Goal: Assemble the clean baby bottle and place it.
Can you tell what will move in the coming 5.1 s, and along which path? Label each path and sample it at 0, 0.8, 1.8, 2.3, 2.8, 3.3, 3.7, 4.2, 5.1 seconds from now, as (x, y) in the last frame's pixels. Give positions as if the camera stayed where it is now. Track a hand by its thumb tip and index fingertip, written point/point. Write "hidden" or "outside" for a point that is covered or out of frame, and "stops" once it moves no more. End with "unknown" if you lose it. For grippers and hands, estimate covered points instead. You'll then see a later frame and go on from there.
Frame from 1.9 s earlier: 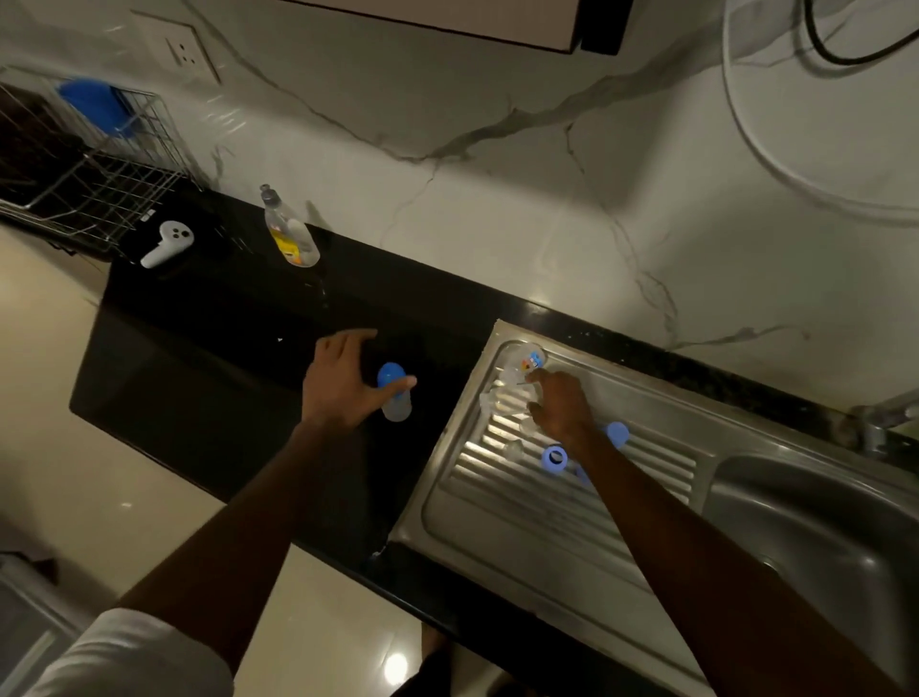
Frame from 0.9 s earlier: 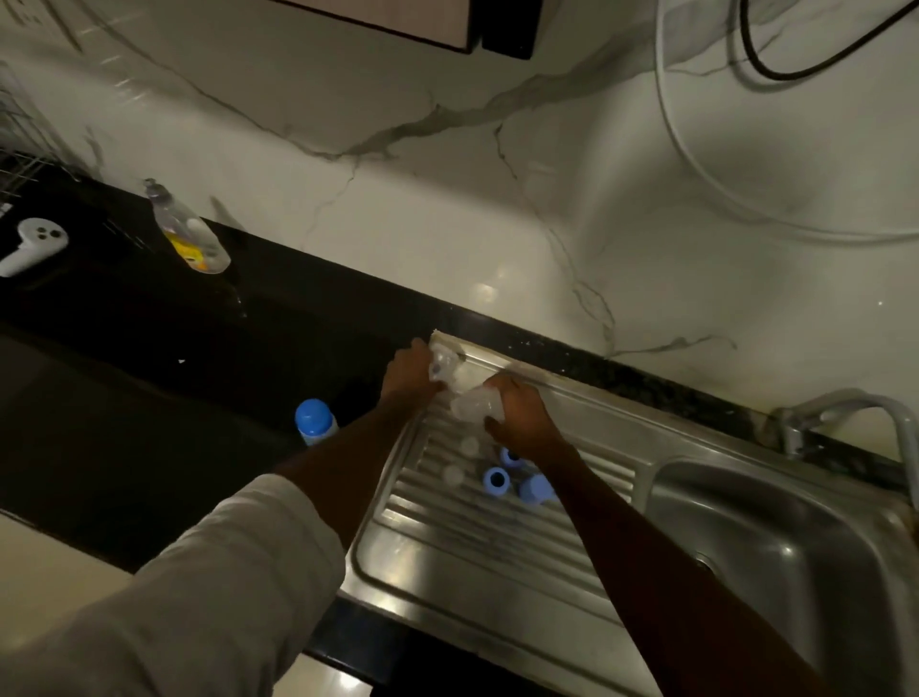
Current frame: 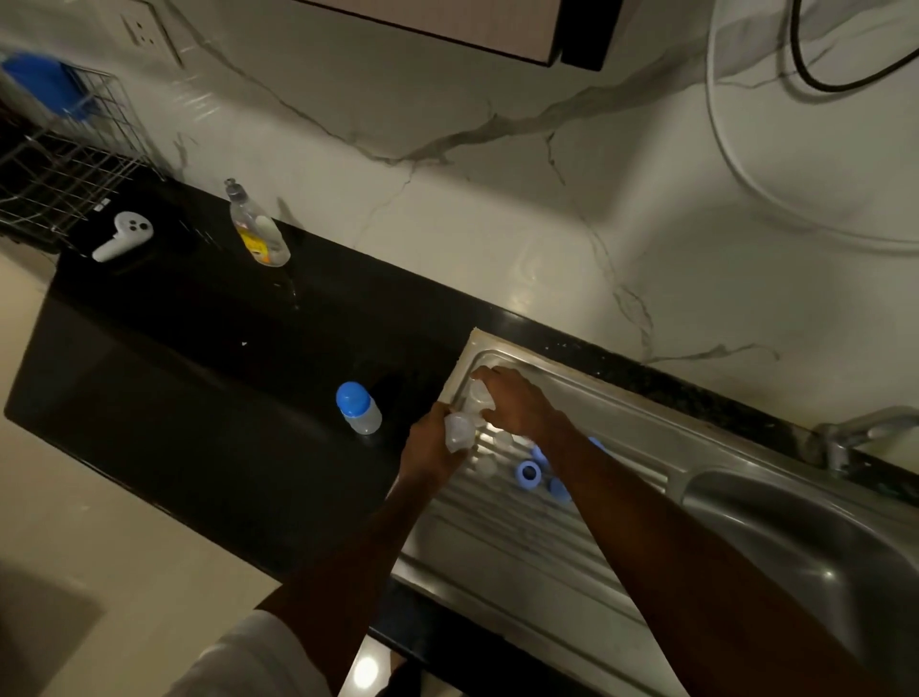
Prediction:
blue screw ring: (528, 474) (528, 474) (528, 474) (528, 474) (528, 491) (643, 505) (716, 426) (588, 494) (576, 486)
clear silicone nipple: (485, 467) (485, 467) (485, 467) hidden hidden hidden (576, 376) (557, 488) (571, 478)
left hand: (472, 440)/(458, 415) (478, 452)/(457, 414) (474, 466)/(445, 410) (496, 476)/(489, 497) (515, 489)/(498, 483) (554, 451)/(551, 441) (587, 413)/(589, 402) (572, 498)/(568, 498) (576, 471)/(576, 483)
right hand: (484, 412)/(481, 372) (489, 416)/(484, 372) (521, 476)/(519, 454) (535, 487)/(544, 486) (535, 499)/(537, 482) (636, 517)/(636, 503) (693, 448)/(696, 421) (581, 504)/(601, 482) (586, 488)/(579, 482)

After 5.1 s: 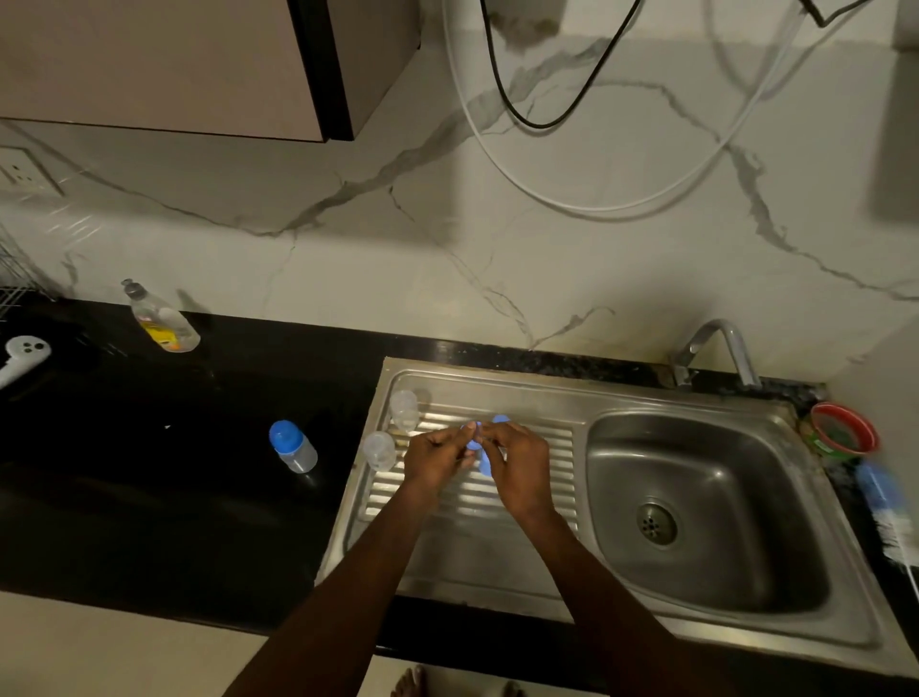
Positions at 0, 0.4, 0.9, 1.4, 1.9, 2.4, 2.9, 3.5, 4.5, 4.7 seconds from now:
clear baby bottle body: (379, 451) (379, 451) (379, 451) (384, 441) (438, 390) (468, 439) (475, 437) (457, 439) (414, 432) (411, 446)
blue screw ring: (477, 438) (467, 440) (470, 439) (534, 452) (535, 378) (509, 433) (507, 434) (487, 435) (439, 430) (448, 400)
clear silicone nipple: (474, 435) (471, 440) (476, 440) (493, 439) (511, 438) (530, 438) (520, 436) (507, 434) (453, 430) (464, 400)
left hand: (473, 427)/(478, 438) (469, 431)/(470, 451) (475, 430)/(473, 443) (403, 449)/(380, 413) (443, 418)/(436, 397) (478, 456)/(474, 423) (497, 453)/(490, 418) (482, 450)/(474, 420) (437, 439)/(419, 418) (429, 461)/(416, 420)
right hand: (485, 438)/(478, 435) (486, 443)/(476, 444) (467, 456)/(465, 430) (521, 451)/(522, 440) (533, 389)/(530, 371) (504, 449)/(507, 423) (504, 405)/(506, 442) (488, 441)/(492, 429) (483, 438)/(496, 418) (488, 455)/(488, 437)

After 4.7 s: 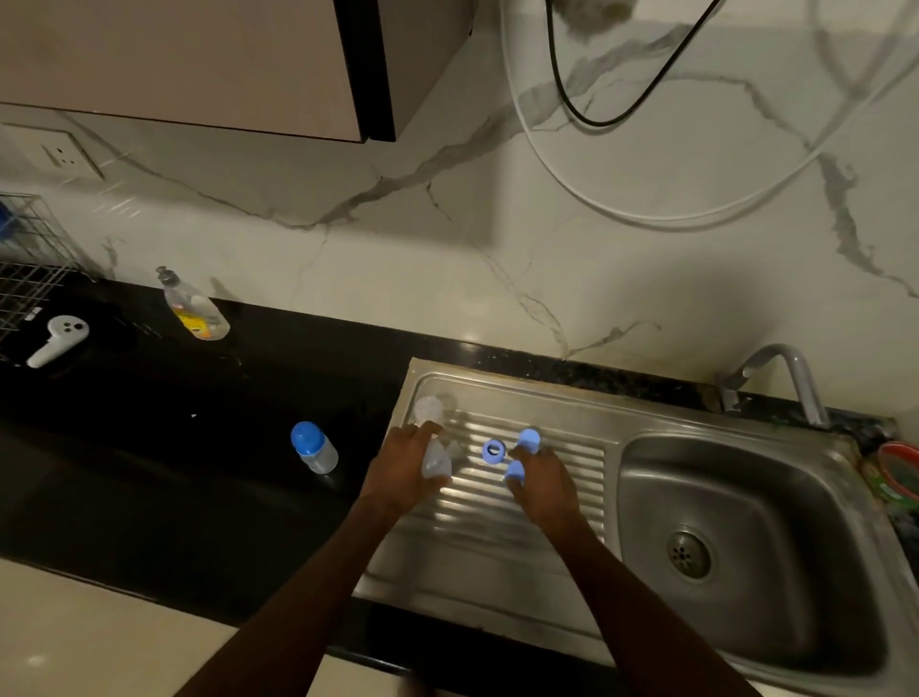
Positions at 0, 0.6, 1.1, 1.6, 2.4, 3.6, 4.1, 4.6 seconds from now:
clear baby bottle body: (434, 458) (475, 316) (483, 356) (484, 457) (443, 455) (346, 426) stops
blue screw ring: (477, 416) (521, 307) (525, 349) (522, 465) (478, 455) (339, 413) stops
blue screw ring: (494, 451) (494, 451) (494, 451) (494, 451) (494, 451) (494, 451) (484, 450) (514, 455)
light blue bottle cap: (515, 471) (701, 303) (702, 330) (557, 465) (502, 450) (333, 399) stops
clear silicone nipple: (494, 418) (551, 303) (554, 346) hidden hidden hidden hidden hidden
left hand: (452, 477)/(441, 433) (509, 342)/(495, 317) (513, 384)/(499, 357) (507, 485)/(495, 448) (459, 468)/(457, 445) (402, 512)/(405, 505) (452, 443)/(466, 440) (450, 461)/(454, 456)
right hand: (515, 474)/(515, 453) (683, 328)/(671, 302) (701, 353)/(684, 323) (560, 475)/(562, 454) (498, 449)/(506, 426) (354, 423)/(357, 388) (495, 457)/(491, 443) (494, 462)/(485, 448)

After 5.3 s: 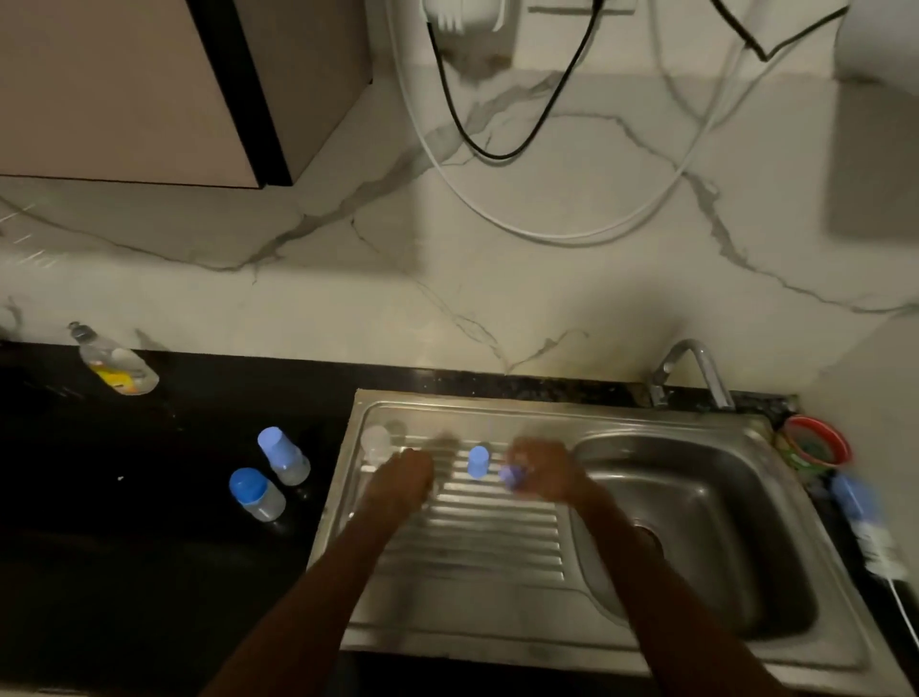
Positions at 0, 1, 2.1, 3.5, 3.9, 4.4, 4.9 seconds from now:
blue screw ring: (511, 476) (468, 473) (445, 469) (432, 465) (438, 466) (435, 441) (455, 410)
clear silicone nipple: hidden (449, 479) (445, 470) (442, 469) (450, 464) (447, 445) hidden
left hand: (435, 487)/(432, 485) (455, 476)/(461, 468) (442, 453)/(444, 474) (437, 463)/(431, 480) (439, 468)/(446, 472) (431, 438)/(438, 446) (390, 449)/(383, 403)
right hand: (503, 468)/(501, 459) (468, 476)/(474, 457) (457, 480)/(449, 478) (450, 476)/(445, 482) (444, 472)/(442, 451) (426, 451)/(431, 427) (454, 423)/(460, 398)

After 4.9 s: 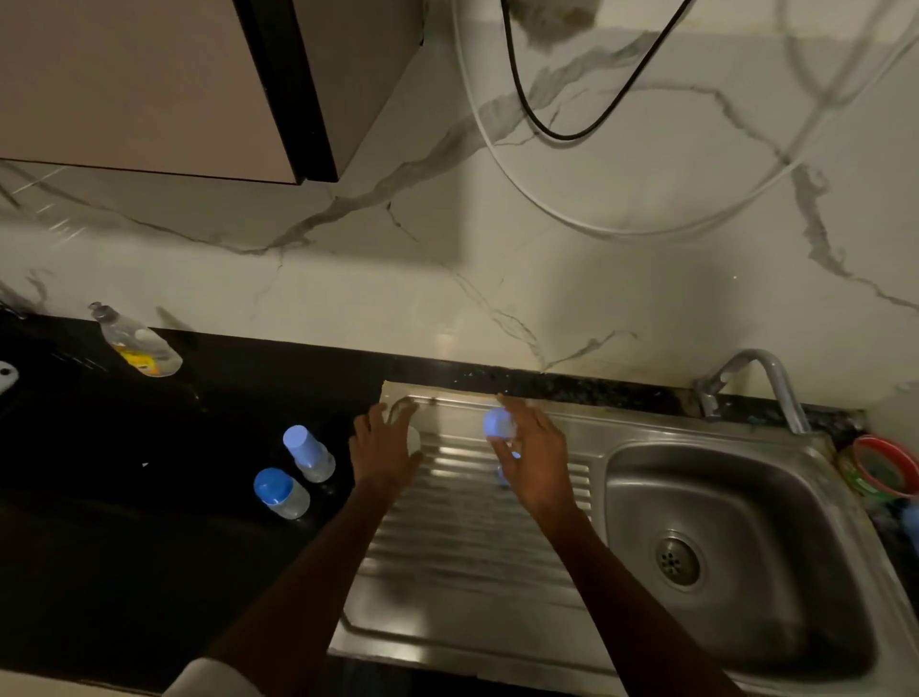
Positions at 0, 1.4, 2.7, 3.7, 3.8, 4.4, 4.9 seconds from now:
clear baby bottle body: (408, 440) (408, 440) (423, 482) (456, 475) (455, 507) (473, 508) (482, 499)
blue screw ring: (497, 424) (484, 461) (570, 497) (563, 504) (544, 511) (512, 506) (518, 500)
clear silicone nipple: hidden (491, 469) hidden hidden (567, 514) (539, 506) (543, 505)
left hand: (421, 453)/(414, 405) (488, 459)/(493, 461) (433, 494)/(447, 466) (467, 493)/(446, 461) (459, 536)/(439, 498) (496, 540)/(489, 481) (501, 528)/(500, 477)
right hand: (494, 436)/(502, 409) (499, 460)/(498, 453) (545, 488)/(553, 474) (547, 499)/(551, 483) (541, 530)/(542, 504) (511, 527)/(510, 493) (516, 504)/(521, 498)

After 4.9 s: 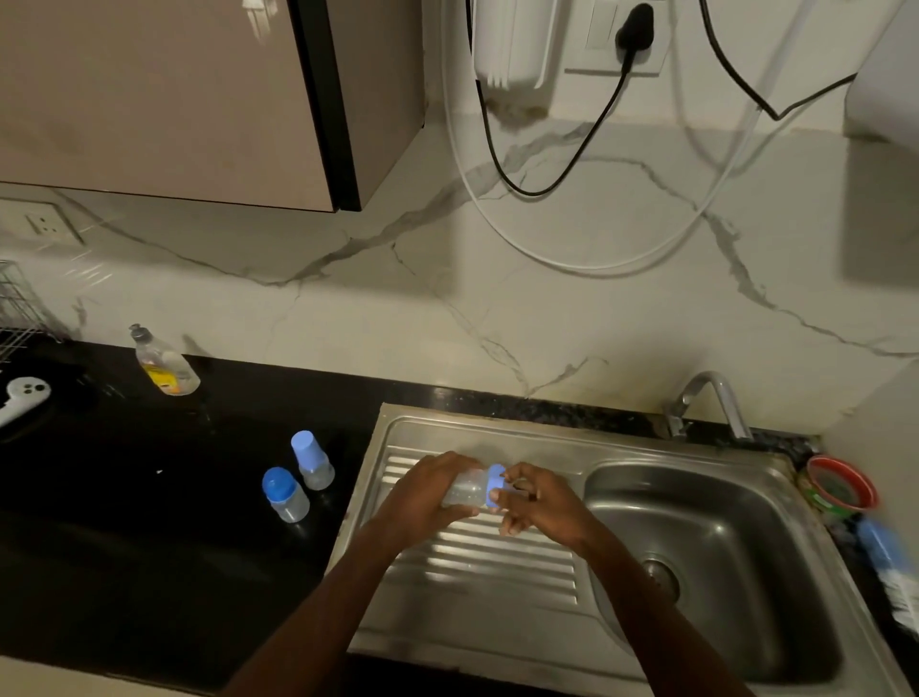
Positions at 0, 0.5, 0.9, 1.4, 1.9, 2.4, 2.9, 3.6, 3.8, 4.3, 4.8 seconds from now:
clear baby bottle body: (465, 489) (452, 497) (419, 499) (416, 375) (437, 425) (426, 491) (431, 486) (454, 490) (452, 485) (430, 507) (282, 552)
blue screw ring: (495, 486) (480, 499) (440, 492) (443, 367) (459, 426) (442, 499) (449, 493) (480, 495) (478, 490) (429, 493) (275, 541)
light blue bottle cap: (495, 474) (495, 474) (493, 478) (524, 342) (546, 441) (542, 527) (550, 519) (505, 497) (502, 491) (426, 480) (268, 528)
clear silicone nipple: (517, 490) (483, 486) (460, 484) (468, 456) (478, 425) hidden hidden hidden hidden hidden hidden
left hand: (480, 510)/(480, 467) (464, 516)/(464, 474) (435, 513)/(428, 473) (435, 370)/(430, 374) (463, 436)/(441, 421) (443, 517)/(433, 481) (443, 503)/(443, 471) (479, 509)/(475, 477) (477, 499)/(471, 471) (445, 513)/(433, 477) (294, 542)/(266, 532)
right hand: (493, 487)/(498, 485) (484, 478)/(478, 501) (492, 461)/(502, 455) (527, 345)/(524, 333) (544, 429)/(540, 428) (536, 523)/(535, 512) (540, 515)/(548, 512) (503, 500)/(508, 484) (504, 490)/(506, 476) (425, 505)/(433, 476) (360, 526)/(362, 509)

